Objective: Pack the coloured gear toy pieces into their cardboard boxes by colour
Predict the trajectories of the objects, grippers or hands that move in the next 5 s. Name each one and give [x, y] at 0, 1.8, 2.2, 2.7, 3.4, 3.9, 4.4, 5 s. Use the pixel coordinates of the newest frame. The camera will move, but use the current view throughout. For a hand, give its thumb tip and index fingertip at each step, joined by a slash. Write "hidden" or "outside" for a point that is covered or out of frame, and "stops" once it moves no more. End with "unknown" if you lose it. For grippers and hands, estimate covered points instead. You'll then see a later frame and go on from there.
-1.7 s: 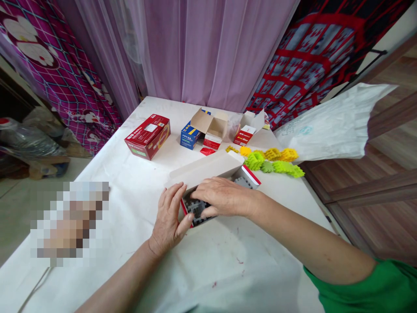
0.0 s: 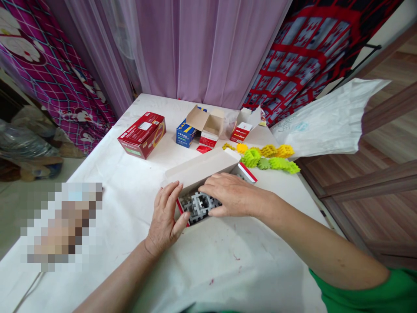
long red and lime-green box: [210, 197] [212, 185] [213, 184] [216, 184] [219, 188] [216, 186] stops
grey gear pieces: [203, 203] [221, 190] [220, 193] stops
left hand: [187, 211]/[183, 186] [177, 168]/[180, 167] [154, 150]/[174, 152] [148, 139]/[173, 144] [189, 169]/[186, 155] [185, 180]/[182, 160] [186, 169]/[183, 153] [183, 156]/[180, 140]
right hand: [211, 211]/[203, 197] [252, 175]/[242, 174] [270, 153]/[246, 153] [269, 145]/[248, 150] [251, 168]/[243, 157] [249, 170]/[244, 160] [252, 165]/[248, 154] [258, 153]/[253, 141]

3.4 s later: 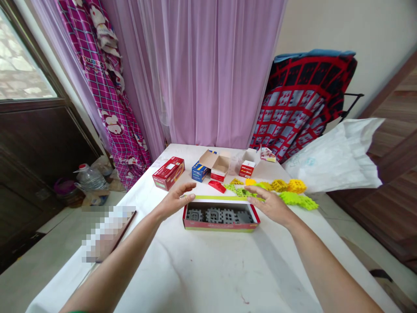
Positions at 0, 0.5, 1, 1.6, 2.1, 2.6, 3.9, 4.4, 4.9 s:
left hand: [196, 195]/[196, 186] [194, 205]/[193, 190] [195, 196]/[194, 185] [193, 187]/[193, 176] [190, 190]/[191, 182] [191, 196]/[191, 186] [199, 216]/[200, 195] [198, 219]/[203, 203] [199, 230]/[207, 207]
right hand: [246, 198]/[243, 189] [248, 200]/[246, 192] [251, 196]/[249, 187] [252, 185]/[249, 176] [249, 198]/[244, 188] [246, 202]/[239, 194] [237, 202]/[235, 204] [237, 210]/[232, 204] [234, 220]/[229, 206]

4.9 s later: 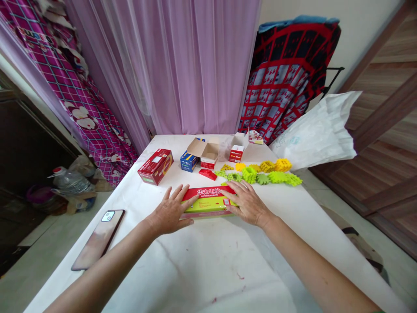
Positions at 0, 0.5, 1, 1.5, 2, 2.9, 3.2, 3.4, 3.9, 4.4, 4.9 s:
long red and lime-green box: [208, 201] [216, 200] [214, 201] [204, 201] [146, 155] [150, 154] [143, 155] stops
red box with brown interior: [209, 155] [209, 155] [209, 155] [209, 155] [209, 155] [209, 155] [209, 155] [209, 154] [205, 156] [200, 159] [193, 191]
left hand: [193, 221]/[199, 196] [202, 213]/[200, 185] [203, 222]/[204, 185] [187, 214]/[190, 186] [142, 163]/[129, 147] [158, 156]/[148, 143] [189, 159]/[185, 156] [204, 159]/[201, 160] unknown
right hand: [226, 206]/[220, 192] [246, 200]/[239, 188] [255, 199]/[246, 193] [254, 198]/[245, 195] [252, 198]/[243, 197] [251, 198]/[242, 198] [251, 197]/[242, 197] [252, 196]/[243, 197] [252, 193]/[241, 196] [251, 196]/[241, 198] [250, 198]/[241, 200]

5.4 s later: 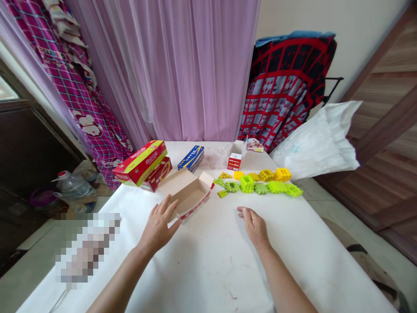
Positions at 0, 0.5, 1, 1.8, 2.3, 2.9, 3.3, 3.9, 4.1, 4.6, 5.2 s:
red box with brown interior: [190, 197] [190, 195] [192, 196] [179, 190] [176, 188] stops
red box with white interior: [236, 156] [236, 156] [236, 156] [237, 156] [231, 179] [221, 227] [214, 219] [218, 216] [219, 217] stops
left hand: [179, 217]/[178, 201] [176, 207]/[172, 192] [185, 212]/[176, 194] [178, 204]/[165, 190] [174, 201]/[162, 187] [188, 221]/[180, 201] [191, 218]/[181, 204] [209, 229]/[200, 207] [216, 245]/[205, 212] [221, 253]/[215, 211] [223, 253]/[214, 211]
right hand: [245, 210]/[238, 211] [243, 210]/[237, 210] [242, 210]/[237, 210] [245, 150]/[252, 148] unknown

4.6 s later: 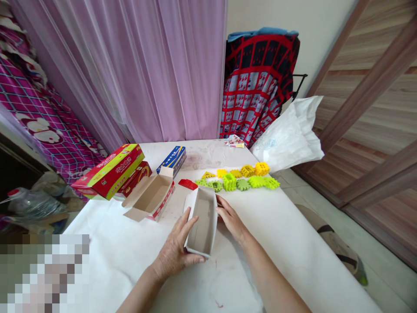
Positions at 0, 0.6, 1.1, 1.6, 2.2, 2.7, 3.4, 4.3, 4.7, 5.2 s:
red box with white interior: [202, 223] [201, 223] [198, 224] [193, 217] [191, 212] [191, 210] [186, 209] stops
green square gear stack: [216, 185] [216, 185] [216, 185] [216, 185] [216, 185] [216, 185] [209, 186] [187, 196] stops
left hand: [203, 262]/[195, 217] [205, 262]/[194, 217] [206, 265]/[200, 234] [198, 263]/[196, 226] [186, 241]/[190, 221] [186, 239]/[191, 225] [185, 236]/[187, 228] [190, 233]/[183, 207] stops
right hand: [215, 207]/[210, 194] [216, 206]/[211, 197] [215, 206]/[210, 201] [211, 203]/[207, 198] [230, 187]/[227, 178] [231, 189]/[218, 173] [216, 194]/[208, 182] [192, 208]/[189, 192] [195, 207]/[194, 196] [196, 202]/[195, 198]

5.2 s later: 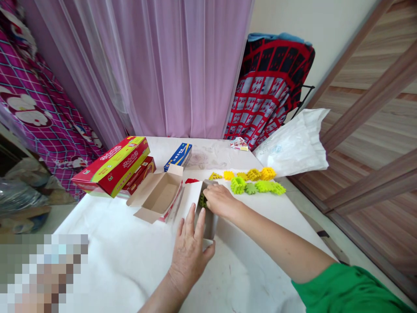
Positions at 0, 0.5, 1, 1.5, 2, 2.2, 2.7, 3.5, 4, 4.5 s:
red box with white interior: [204, 213] [205, 211] [205, 211] [203, 220] [199, 223] [199, 222] [201, 217] [203, 213] [203, 214] [200, 217]
green square gear stack: [203, 200] [208, 197] [214, 193] [232, 194] [232, 194] [232, 194] [232, 194] [232, 194] [232, 194] hidden
green round gear stack: [251, 188] [251, 188] [251, 188] [251, 188] [251, 188] [251, 188] [251, 188] [248, 188] [252, 201] [206, 199]
left hand: [206, 237]/[203, 209] [204, 236]/[203, 208] [205, 234]/[202, 208] [198, 243]/[197, 220] [193, 249]/[191, 225] [193, 247]/[191, 223] [197, 241]/[195, 216] [200, 236]/[200, 212] [201, 236]/[192, 211] [201, 237]/[188, 216]

